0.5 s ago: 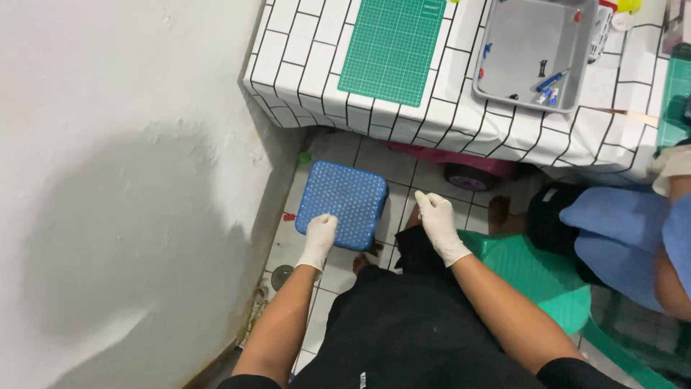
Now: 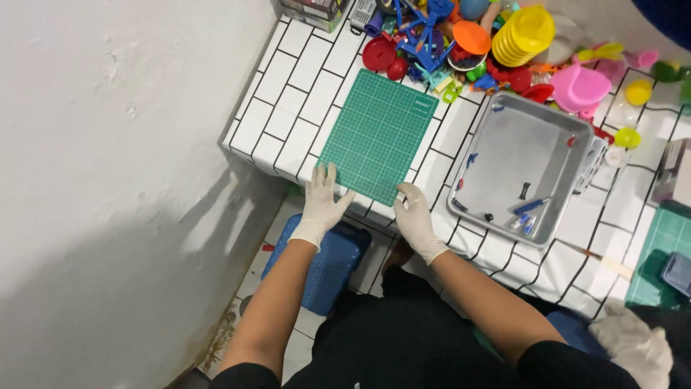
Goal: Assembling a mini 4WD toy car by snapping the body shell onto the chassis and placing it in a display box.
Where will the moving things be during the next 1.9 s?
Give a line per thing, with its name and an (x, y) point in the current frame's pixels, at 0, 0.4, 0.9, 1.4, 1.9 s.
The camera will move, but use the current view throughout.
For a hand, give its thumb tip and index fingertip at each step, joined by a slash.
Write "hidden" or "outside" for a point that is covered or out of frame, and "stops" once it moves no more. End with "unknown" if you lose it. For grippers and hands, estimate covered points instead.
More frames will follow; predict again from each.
left hand: (355, 192)/(333, 167) (363, 187)/(342, 163) (364, 175)/(341, 163) outside outside
right hand: (397, 202)/(398, 186) (393, 208)/(394, 187) (391, 206)/(395, 193) (347, 38)/(356, 36) (329, 9)/(342, 17)

